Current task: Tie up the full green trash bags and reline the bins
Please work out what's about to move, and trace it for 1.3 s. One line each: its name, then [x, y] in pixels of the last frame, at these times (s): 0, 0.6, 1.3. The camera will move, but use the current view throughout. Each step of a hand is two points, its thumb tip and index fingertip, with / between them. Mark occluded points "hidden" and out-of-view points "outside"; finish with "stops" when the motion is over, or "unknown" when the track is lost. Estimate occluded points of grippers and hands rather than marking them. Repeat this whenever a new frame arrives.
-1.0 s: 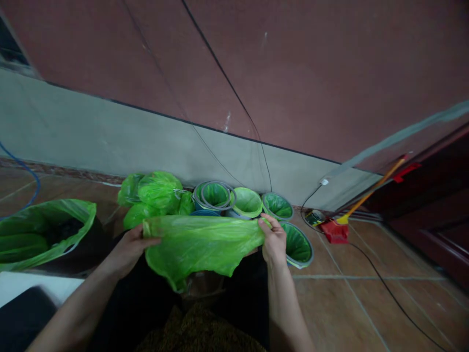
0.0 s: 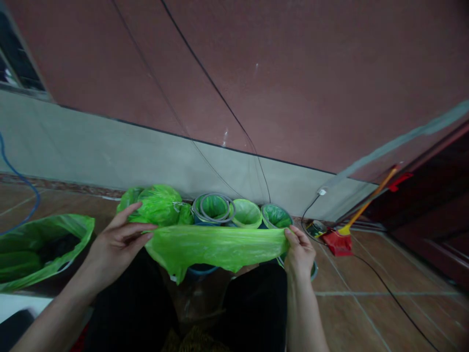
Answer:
green plastic trash bag: [211, 247] [204, 250] [237, 239]
right hand: [286, 229]/[290, 228] [284, 216]/[285, 217] [222, 211]/[219, 212]

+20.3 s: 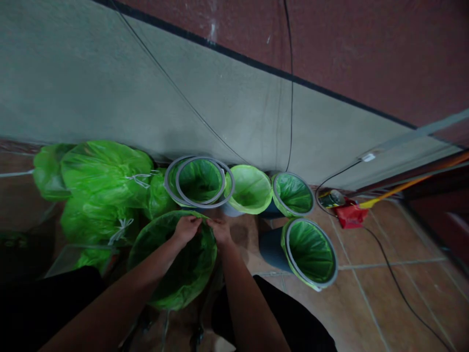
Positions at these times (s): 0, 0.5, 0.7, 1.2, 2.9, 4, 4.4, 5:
left hand: [200, 219]/[201, 227] [198, 221]/[199, 229] [193, 214]/[193, 220] [196, 220]/[198, 220] [166, 227]/[170, 210] [164, 233]/[167, 237] [173, 204]/[174, 212] [175, 219]/[175, 217]
right hand: [207, 221]/[207, 224] [217, 229]/[217, 232] [221, 224]/[218, 224] [209, 234]/[206, 226] [210, 238]/[212, 223] [204, 228]/[200, 227] [201, 213]/[200, 219] [205, 227]/[203, 226]

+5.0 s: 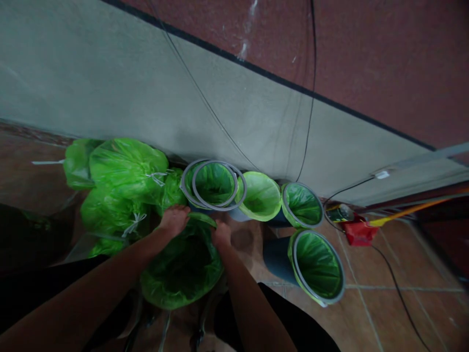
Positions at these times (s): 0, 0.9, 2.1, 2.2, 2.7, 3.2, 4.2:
left hand: [189, 218]/[188, 216] [181, 213]/[184, 214] [162, 235]/[161, 235] [165, 229]/[164, 226] [183, 215]/[182, 221] [174, 225]/[178, 227] [174, 225]/[176, 211]
right hand: [215, 228]/[213, 227] [214, 219]/[212, 216] [219, 243]/[218, 240] [220, 248]/[221, 245] [214, 223]/[211, 226] [212, 233]/[211, 233] [218, 234]/[218, 234]

